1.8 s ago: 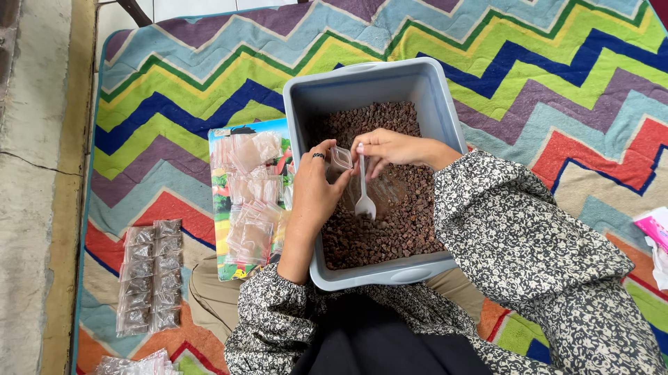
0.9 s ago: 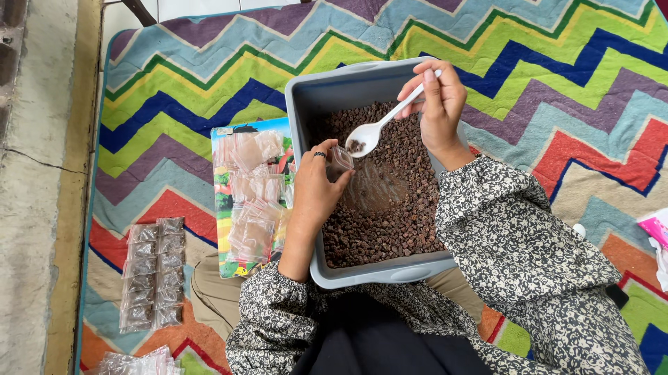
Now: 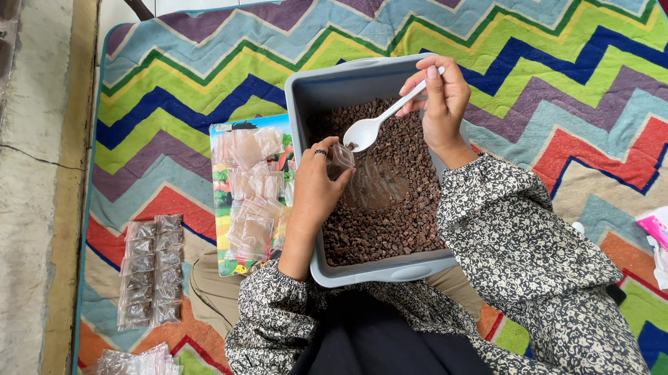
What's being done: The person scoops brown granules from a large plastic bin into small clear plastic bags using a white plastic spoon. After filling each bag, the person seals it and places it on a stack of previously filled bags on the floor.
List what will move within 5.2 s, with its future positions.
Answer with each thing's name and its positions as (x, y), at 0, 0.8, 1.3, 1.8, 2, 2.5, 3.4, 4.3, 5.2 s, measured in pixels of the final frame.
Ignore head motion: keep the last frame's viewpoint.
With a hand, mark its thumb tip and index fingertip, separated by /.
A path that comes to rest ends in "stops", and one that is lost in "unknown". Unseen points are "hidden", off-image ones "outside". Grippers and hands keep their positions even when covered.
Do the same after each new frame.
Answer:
white plastic spoon: (386, 114) (386, 112) (384, 180) (385, 119) (403, 100) (394, 109) (400, 125) (397, 156) (397, 156)
small clear zip bag: (340, 159) (340, 160) (341, 159) (340, 159) (341, 158) (342, 158) (342, 158) (342, 155) (351, 150)
left hand: (350, 171)/(337, 140) (351, 171)/(336, 140) (353, 170)/(337, 139) (349, 168)/(336, 141) (350, 169)/(337, 141) (351, 170)/(336, 140) (353, 169)/(338, 140) (354, 171)/(331, 129) (359, 165)/(337, 183)
right hand: (431, 69)/(419, 70) (429, 78)/(418, 78) (374, 148)/(364, 149) (406, 80)/(397, 76) (444, 62)/(438, 57) (433, 76)/(428, 72) (409, 96)/(402, 77) (351, 152)/(354, 159) (361, 129)/(364, 140)

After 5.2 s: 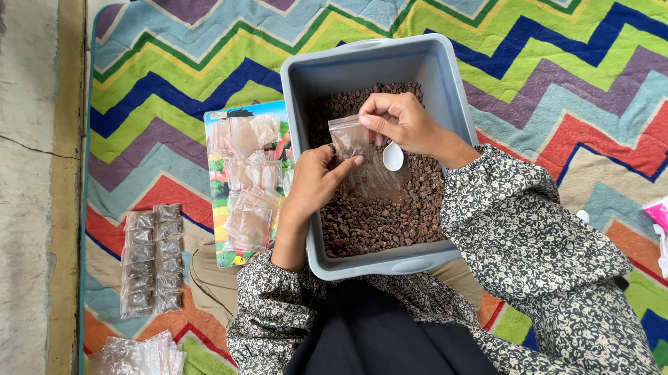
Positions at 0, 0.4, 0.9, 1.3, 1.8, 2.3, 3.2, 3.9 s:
small clear zip bag: (350, 140) (353, 138) (360, 133) (357, 133) (346, 132) (352, 150) (352, 160) (358, 163)
left hand: (358, 155)/(335, 174) (362, 154)/(340, 169) (361, 166)/(356, 149) (355, 156)/(344, 159) (343, 148)/(332, 114) (356, 163)/(355, 129) (346, 169)/(348, 150) (353, 171)/(349, 159)
right hand: (360, 118)/(363, 129) (359, 127)/(369, 132) (366, 115)/(374, 123) (362, 119)/(370, 124) (363, 140)/(371, 144) (358, 143)/(362, 148) (366, 130)/(371, 131) (367, 131)/(371, 132)

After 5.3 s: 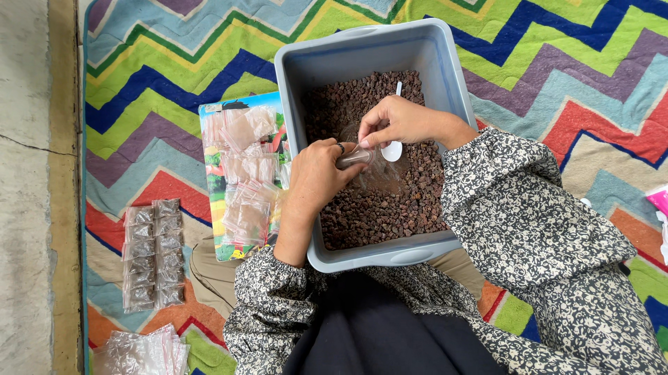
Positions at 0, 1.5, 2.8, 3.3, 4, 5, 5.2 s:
small clear zip bag: (355, 157) (348, 146) (354, 143) (341, 121) (338, 128) (269, 176) (200, 210)
left hand: (363, 168)/(354, 150) (348, 139)/(348, 139) (362, 157)/(353, 126) (332, 131)/(323, 115) (323, 126)/(320, 115) (242, 170)/(250, 170) (162, 216)/(168, 211)
right hand: (360, 147)/(361, 147) (355, 139)/(356, 136) (354, 132)/(357, 131) (359, 124)/(359, 126) (352, 140)/(349, 144) (275, 170)/(275, 168) (197, 209)/(204, 207)

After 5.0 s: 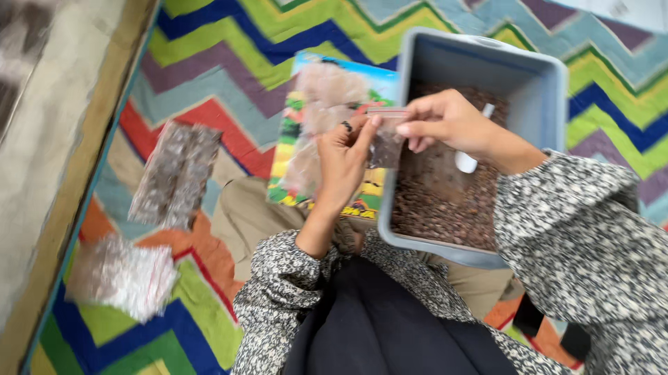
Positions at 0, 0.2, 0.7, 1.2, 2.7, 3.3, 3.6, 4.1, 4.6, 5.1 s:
small clear zip bag: (385, 136) (300, 143) (150, 196) (180, 225) stops
small clear zip bag: hidden hidden hidden hidden (324, 180) (318, 177) (360, 169) (503, 146) (488, 115) (495, 140)
left hand: (377, 118)/(384, 122) (279, 132)/(287, 129) (150, 207)/(139, 203) (181, 233)/(169, 235) (314, 177)/(304, 168) (316, 181)/(306, 182) (349, 164)/(345, 165) (488, 164)/(481, 168) (474, 131)/(467, 132) (480, 170)/(521, 137)
right hand: (402, 132)/(398, 130) (310, 139)/(311, 141) (161, 197)/(159, 188) (192, 221)/(188, 218) (324, 162)/(322, 160) (320, 166)/(321, 163) (364, 157)/(365, 151) (501, 136)/(503, 135) (502, 125)/(498, 118) (484, 147)/(481, 134)

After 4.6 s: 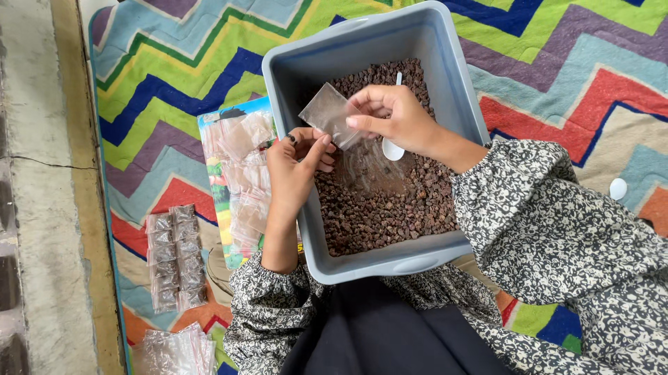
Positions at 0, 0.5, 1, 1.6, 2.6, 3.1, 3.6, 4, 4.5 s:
white plastic spoon: (394, 143) (394, 143) (394, 143) (394, 143) (360, 140) (373, 167) (377, 92) (374, 94) (371, 100)
small clear zip bag: (333, 116) (355, 136) (346, 152) (346, 161) (341, 163) stops
left hand: (328, 138)/(327, 139) (356, 172)/(367, 127) (356, 173)/(348, 132) (356, 172)/(346, 143) (353, 177)/(339, 149) (349, 177)/(334, 151) (354, 175)/(334, 152) (359, 172)/(328, 160) (358, 171)/(330, 150)
right hand: (347, 121)/(346, 113) (350, 145)/(344, 132) (353, 152)/(343, 137) (357, 153)/(357, 151) (358, 136)/(357, 134) (365, 160)/(366, 162) (370, 78)/(371, 67) (366, 74)/(378, 42) (366, 78)/(385, 25)

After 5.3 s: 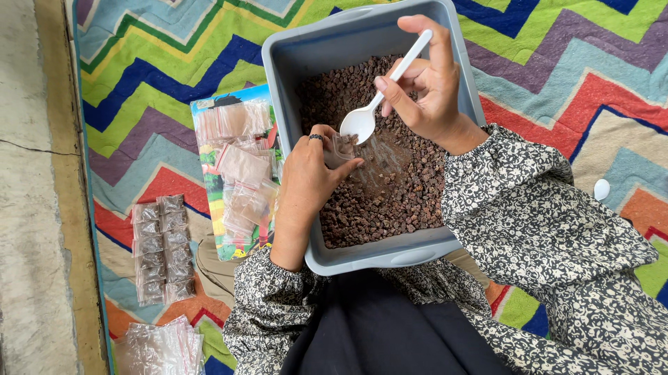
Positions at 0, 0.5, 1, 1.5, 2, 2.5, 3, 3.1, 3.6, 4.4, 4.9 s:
white plastic spoon: (383, 92) (382, 81) (385, 159) (405, 64) (397, 97) (384, 110) (393, 97) (393, 80) (402, 86) (370, 123) (379, 92)
right hand: (378, 76)/(401, 26) (383, 60)/(381, 59) (376, 141)/(373, 149) (422, 22)/(421, 8) (403, 79)/(405, 55) (379, 85)/(373, 85) (394, 66)/(388, 67) (400, 48)/(397, 39) (415, 60)/(413, 39) (373, 99)/(367, 97) (388, 64)/(384, 62)

